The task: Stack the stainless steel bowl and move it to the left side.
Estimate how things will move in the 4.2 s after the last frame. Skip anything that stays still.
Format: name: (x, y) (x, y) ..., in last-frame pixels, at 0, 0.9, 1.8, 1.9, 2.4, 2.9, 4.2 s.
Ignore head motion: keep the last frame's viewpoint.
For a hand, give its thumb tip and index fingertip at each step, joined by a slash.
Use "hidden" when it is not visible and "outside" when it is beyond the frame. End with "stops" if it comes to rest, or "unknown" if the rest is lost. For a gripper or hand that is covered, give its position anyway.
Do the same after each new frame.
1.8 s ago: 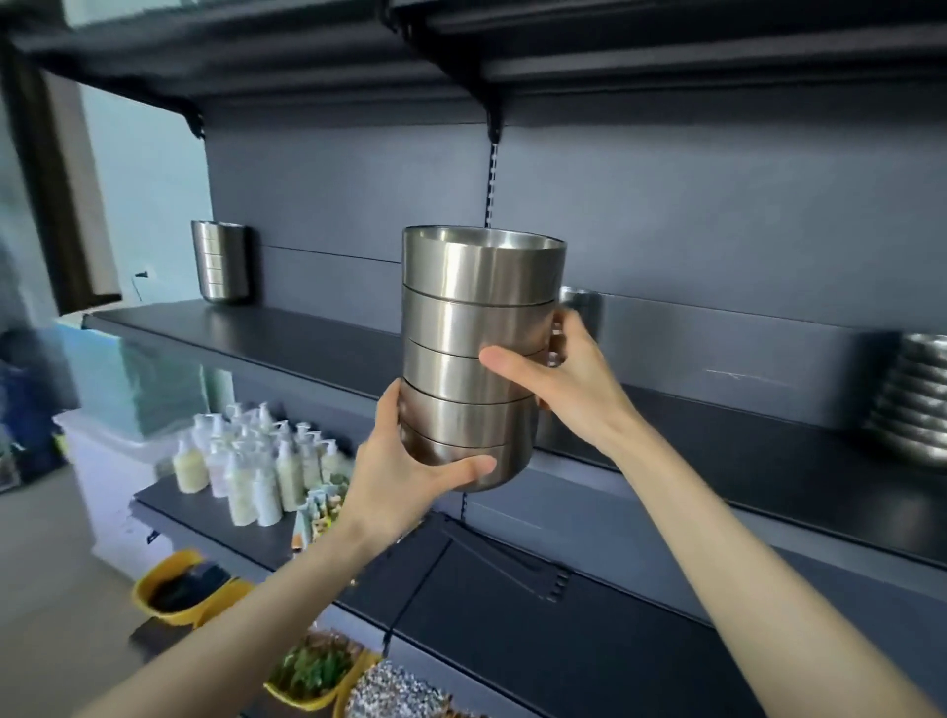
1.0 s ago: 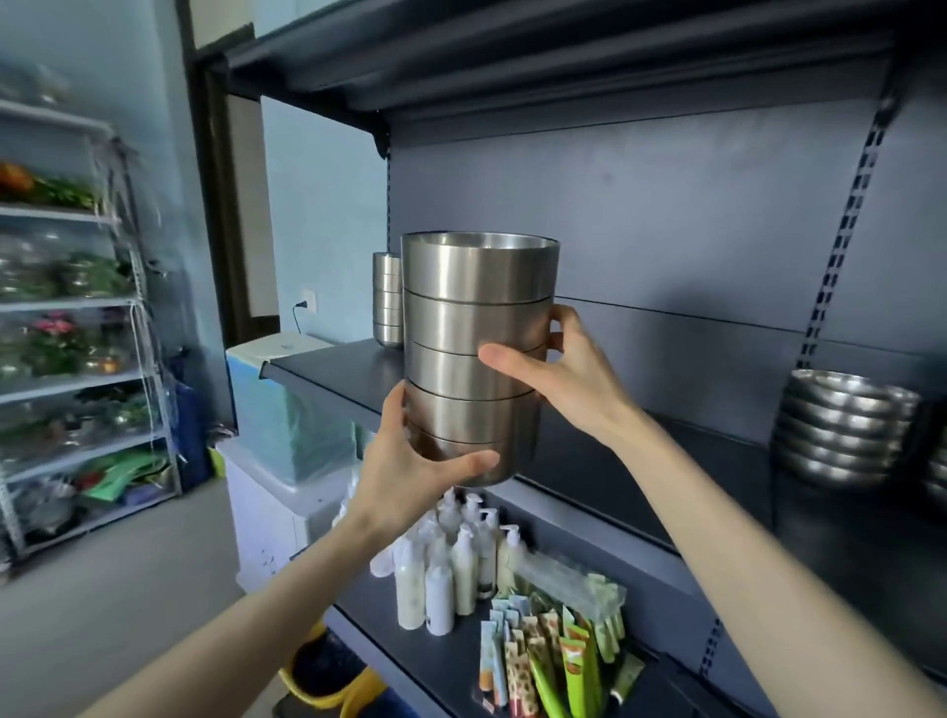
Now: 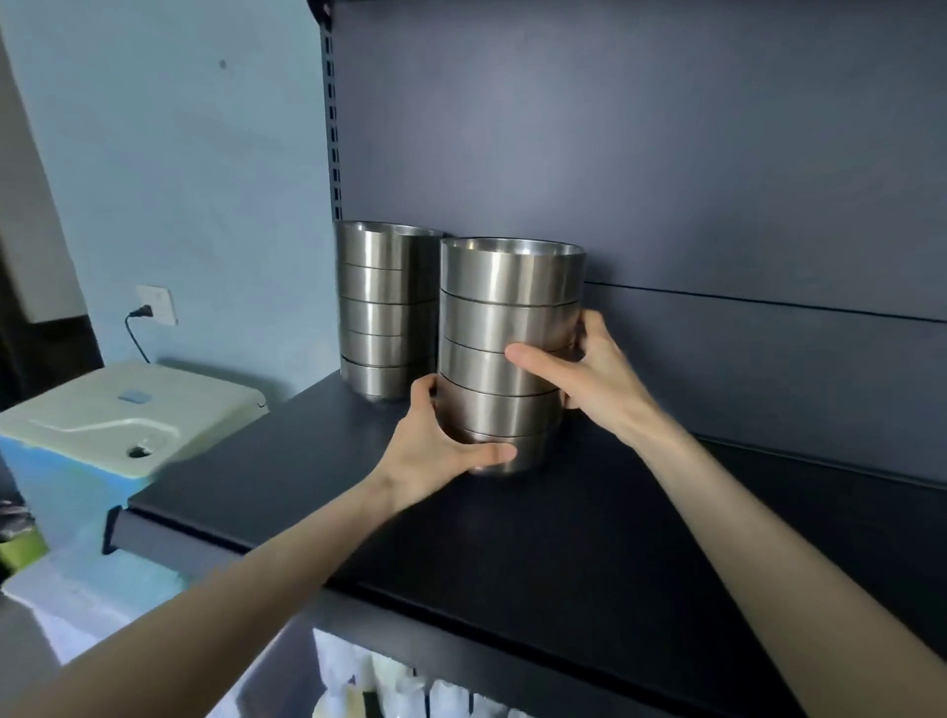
stack of five large steel bowls: (506, 352) (497, 318) (492, 318) (490, 319) (484, 324) (484, 324) hidden
left hand: (516, 454)/(444, 371) (497, 401)/(448, 339) (490, 395)/(436, 340) (490, 395)/(435, 340) (456, 396)/(446, 386) (829, 443)/(827, 324) outside
right hand: (507, 349)/(547, 315) (488, 317)/(540, 293) (480, 316)/(533, 292) (479, 315)/(532, 293) (546, 373)/(587, 331) outside outside

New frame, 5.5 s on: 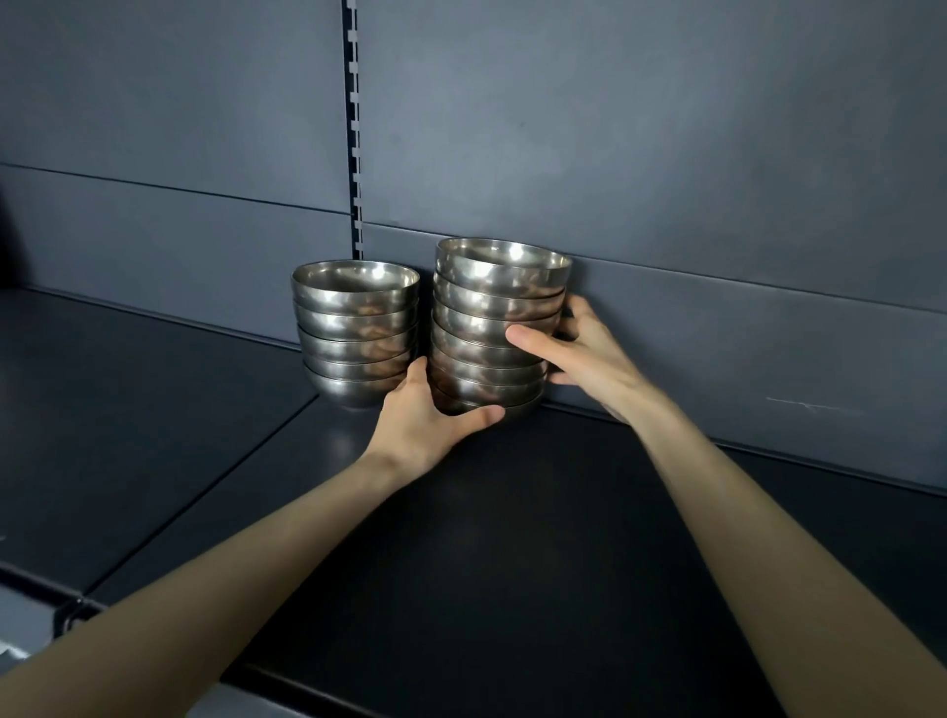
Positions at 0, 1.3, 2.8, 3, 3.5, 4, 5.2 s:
stack of seven small steel bowls: (496, 326) (511, 338) outside outside outside outside outside
left hand: (502, 409)/(439, 355) (513, 441)/(457, 375) outside outside outside outside outside
right hand: (505, 330)/(532, 294) (527, 341)/(554, 302) outside outside outside outside outside

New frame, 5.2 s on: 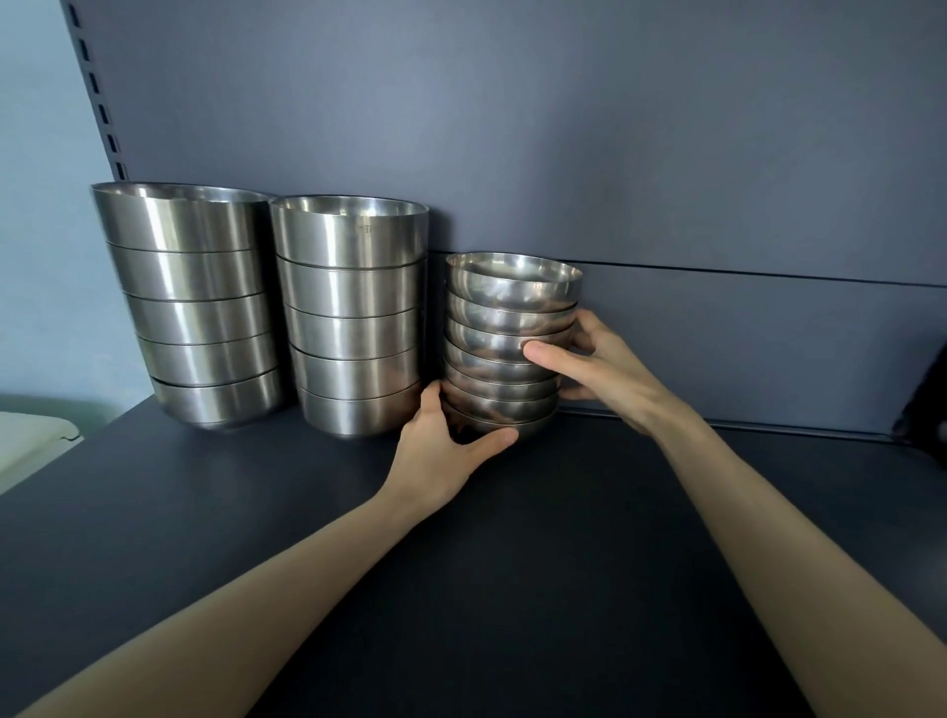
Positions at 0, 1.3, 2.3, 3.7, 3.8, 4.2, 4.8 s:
left hand: (515, 432)/(443, 374) outside outside outside outside outside outside
right hand: (527, 348)/(535, 316) outside outside outside outside outside outside

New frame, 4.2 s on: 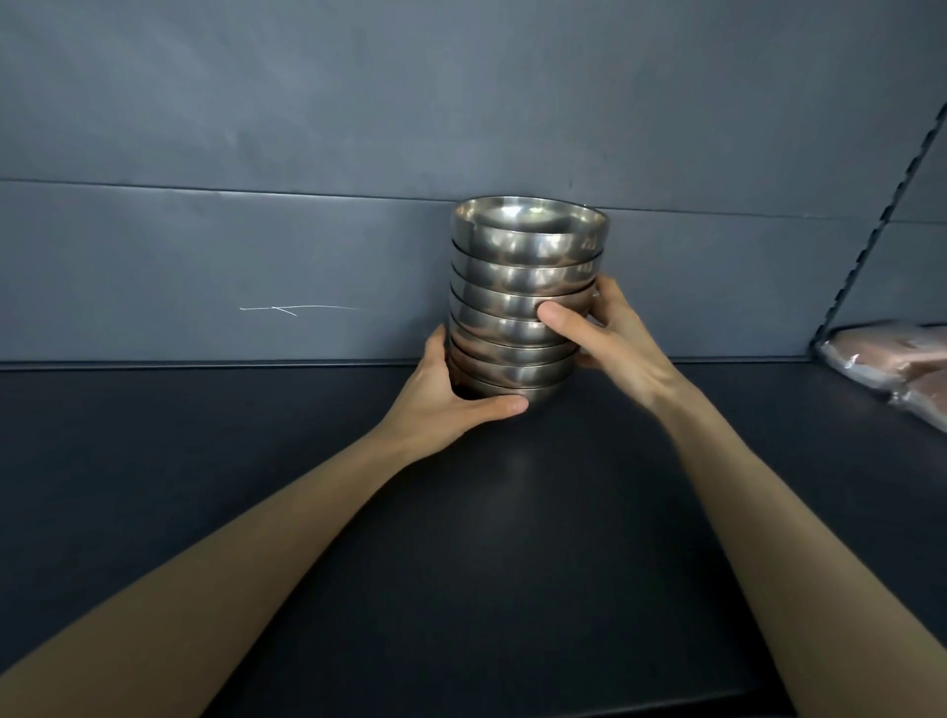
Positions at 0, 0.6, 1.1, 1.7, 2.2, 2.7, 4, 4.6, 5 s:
stack of seven small steel bowls: (522, 299) (522, 303) (515, 279) (344, 285) outside hidden outside outside outside
left hand: (528, 405)/(470, 317) (526, 405)/(476, 341) (517, 387)/(469, 329) (340, 454)/(289, 352) unknown
right hand: (537, 309)/(557, 272) (535, 307)/(552, 277) (534, 280)/(549, 247) (304, 298)/(381, 238) unknown

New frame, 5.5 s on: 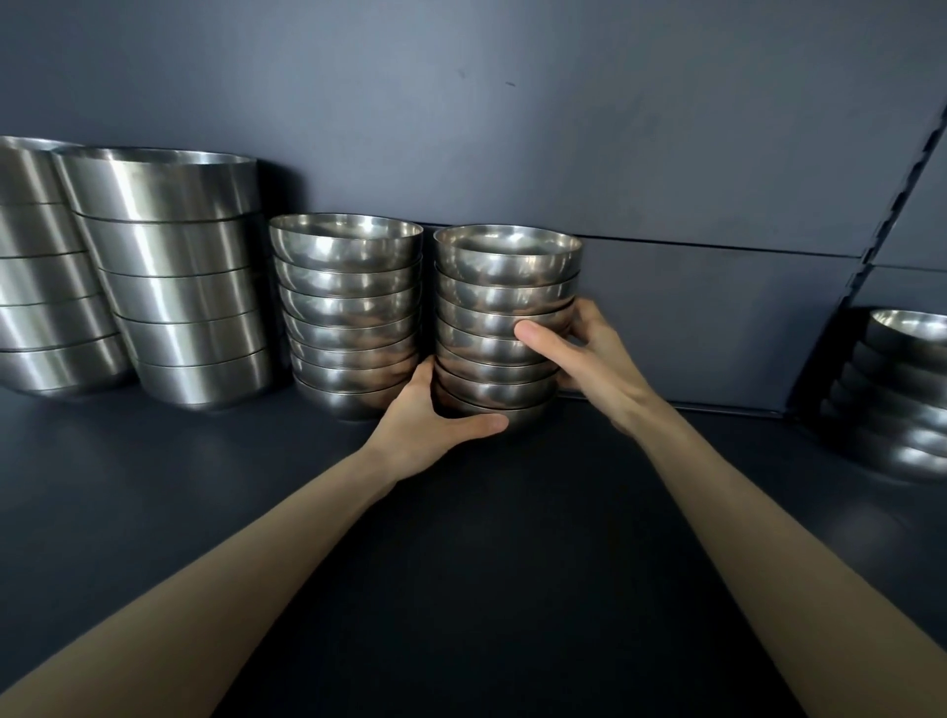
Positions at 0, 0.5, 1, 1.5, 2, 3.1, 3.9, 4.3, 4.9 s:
stack of five small steel bowls: (897, 392) (897, 392) (897, 392) (897, 392) (897, 392) (920, 393) (914, 393) (899, 377) (699, 388)
left hand: (509, 424)/(457, 356) (513, 424)/(455, 355) (500, 440)/(441, 378) (591, 439)/(560, 367) outside outside/(863, 383) outside/(859, 400) outside/(825, 383) (713, 482)/(624, 387)
right hand: (519, 326)/(532, 303) (516, 329)/(533, 308) (526, 349)/(555, 307) (720, 416)/(742, 328) outside outside outside outside (780, 404)/(753, 321)

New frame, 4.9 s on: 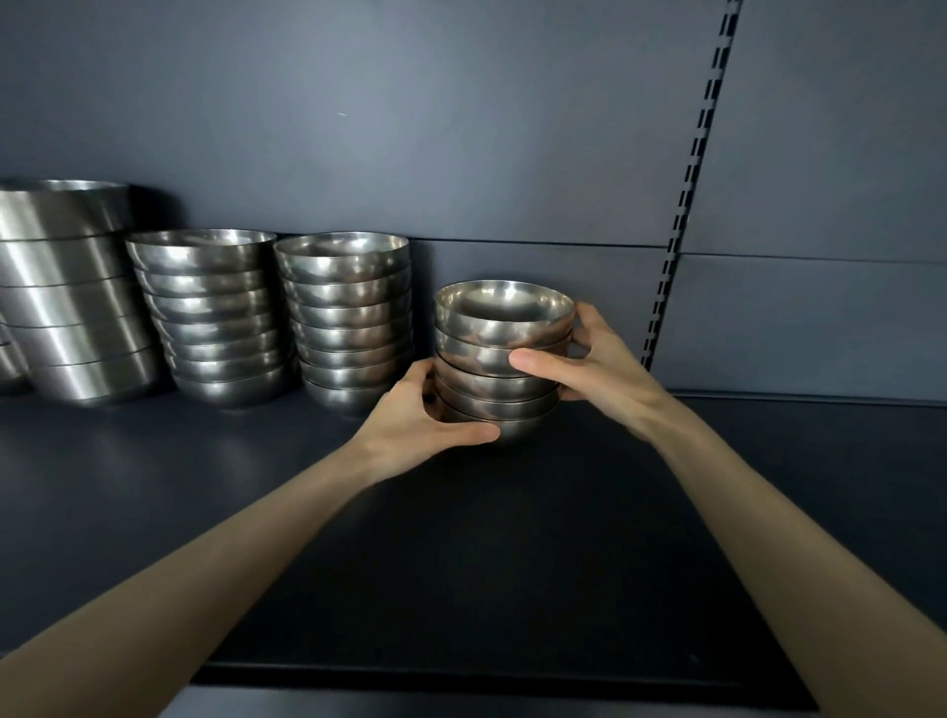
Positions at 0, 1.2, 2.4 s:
stack of five small steel bowls: (502, 358) (485, 342) (483, 344)
left hand: (497, 434)/(456, 365) (488, 402)/(446, 355) (466, 412)/(428, 375)
right hand: (517, 360)/(535, 299) (495, 338)/(515, 297) (500, 359)/(529, 302)

